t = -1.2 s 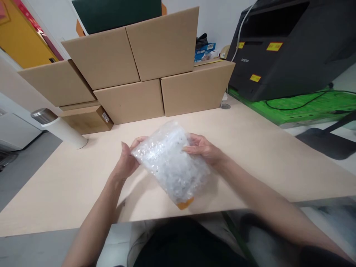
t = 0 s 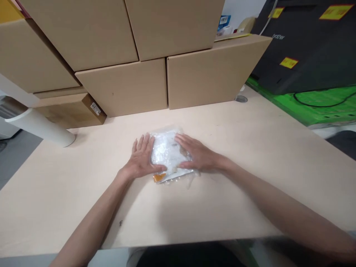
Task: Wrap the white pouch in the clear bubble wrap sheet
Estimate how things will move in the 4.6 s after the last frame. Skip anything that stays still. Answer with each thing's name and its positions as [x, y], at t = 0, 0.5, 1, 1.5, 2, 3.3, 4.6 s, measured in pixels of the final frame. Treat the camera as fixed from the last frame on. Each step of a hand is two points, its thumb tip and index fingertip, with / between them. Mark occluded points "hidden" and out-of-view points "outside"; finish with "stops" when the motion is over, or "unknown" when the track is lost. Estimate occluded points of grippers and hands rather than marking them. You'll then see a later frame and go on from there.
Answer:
white pouch with yellow spots: [169, 155] [168, 154] [170, 154] [169, 149] [174, 156] [153, 170] [157, 172]
clear bubble wrap sheet: [169, 156] [169, 155] [171, 155] [170, 149] [177, 151] [179, 151] [175, 157]
left hand: [164, 168]/[155, 137] [160, 170]/[154, 136] [161, 170]/[151, 136] [173, 171]/[180, 156] [157, 157]/[162, 146] [130, 195]/[132, 180] [133, 178]/[132, 188]
right hand: [178, 168]/[172, 138] [184, 169]/[174, 139] [186, 161]/[178, 136] [189, 148]/[187, 134] [185, 147]/[185, 135] [224, 112]/[214, 114] [207, 134]/[213, 131]

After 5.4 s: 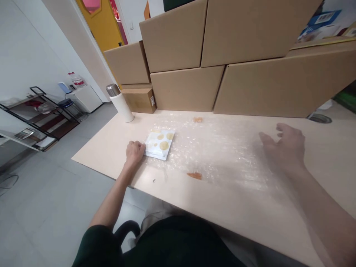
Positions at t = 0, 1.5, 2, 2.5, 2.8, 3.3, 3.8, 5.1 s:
white pouch with yellow spots: [159, 143] [185, 144] [203, 142] [224, 147] [225, 144] [229, 163] [216, 150] [216, 148]
clear bubble wrap sheet: [203, 148] [203, 144] [222, 142] [229, 141] [228, 140] [233, 171] [216, 153] [217, 153]
left hand: [143, 144]/[142, 148] [187, 150]/[187, 148] [196, 133]/[197, 128] [242, 165]/[244, 154] [236, 155]/[231, 140] [188, 122]/[208, 137] [208, 141]/[190, 128] [200, 167]/[207, 135]
right hand: [260, 134]/[267, 125] [191, 147]/[189, 150] [204, 142]/[198, 146] [258, 146]/[253, 148] [226, 134]/[230, 138] [246, 151]/[239, 144] [227, 138]/[235, 130] [226, 170]/[226, 137]

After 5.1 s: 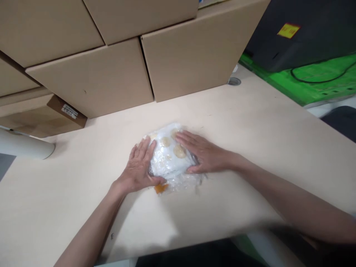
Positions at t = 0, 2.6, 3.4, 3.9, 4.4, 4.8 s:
white pouch with yellow spots: [170, 152] [137, 177] [145, 172] [105, 171] [104, 170] [93, 181]
clear bubble wrap sheet: [172, 158] [160, 175] [152, 168] [154, 167] [153, 157] [142, 163]
left hand: [162, 179]/[156, 141] [93, 200]/[98, 196] [124, 182]/[126, 186] [80, 183]/[85, 186] [81, 183]/[82, 182] [72, 186]/[75, 183]
right hand: [186, 173]/[174, 137] [227, 126]/[199, 137] [196, 149]/[199, 140] [200, 146]/[201, 140] unknown

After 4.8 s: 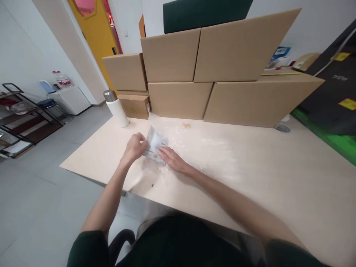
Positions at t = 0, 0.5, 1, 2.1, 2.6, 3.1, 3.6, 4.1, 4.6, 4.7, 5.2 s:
white pouch with yellow spots: [156, 145] [182, 152] [181, 148] [216, 146] [224, 164] [206, 151] [207, 153] stops
clear bubble wrap sheet: [189, 148] [198, 148] [199, 149] [220, 143] [227, 173] [208, 158] [208, 159] [208, 159] [208, 154] stops
left hand: [146, 142]/[145, 142] [193, 157]/[189, 160] [171, 144]/[164, 139] [226, 165]/[228, 158] [201, 137]/[209, 136] [197, 143]/[188, 131] [203, 153]/[199, 137] [201, 166]/[203, 145] [200, 167]/[202, 145] stops
right hand: [158, 152]/[155, 151] [199, 154]/[197, 151] [185, 154]/[187, 160] [220, 143]/[225, 143] [238, 153]/[234, 147] [216, 146]/[222, 137] [209, 153]/[209, 143] [219, 158]/[219, 144] [231, 158]/[232, 143] [232, 157]/[231, 142] unknown

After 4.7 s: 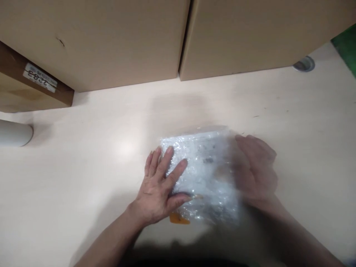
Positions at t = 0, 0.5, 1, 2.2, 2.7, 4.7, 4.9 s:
white pouch with yellow spots: [196, 169] [196, 168] [195, 168] [190, 165] [195, 169] hidden [134, 210]
clear bubble wrap sheet: [199, 177] [197, 172] [196, 170] [191, 171] [197, 174] hidden [145, 181]
left hand: [188, 196]/[186, 162] [187, 197]/[185, 161] [187, 195]/[186, 161] [188, 169]/[191, 144] [180, 166]/[181, 145] unknown

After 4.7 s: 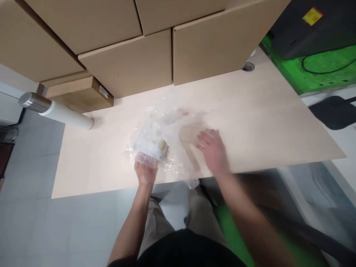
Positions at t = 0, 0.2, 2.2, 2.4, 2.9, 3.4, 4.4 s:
white pouch with yellow spots: hidden [155, 145] [143, 146] [142, 147] [140, 152] [166, 143] [165, 143]
clear bubble wrap sheet: hidden [160, 131] hidden [175, 138] [172, 136] [178, 132] [181, 135]
right hand: [209, 137]/[207, 129] [173, 163]/[185, 137] [151, 149]/[153, 142] [152, 152]/[150, 145] [154, 157]/[149, 151] [182, 153]/[179, 147] [172, 153]/[170, 150]

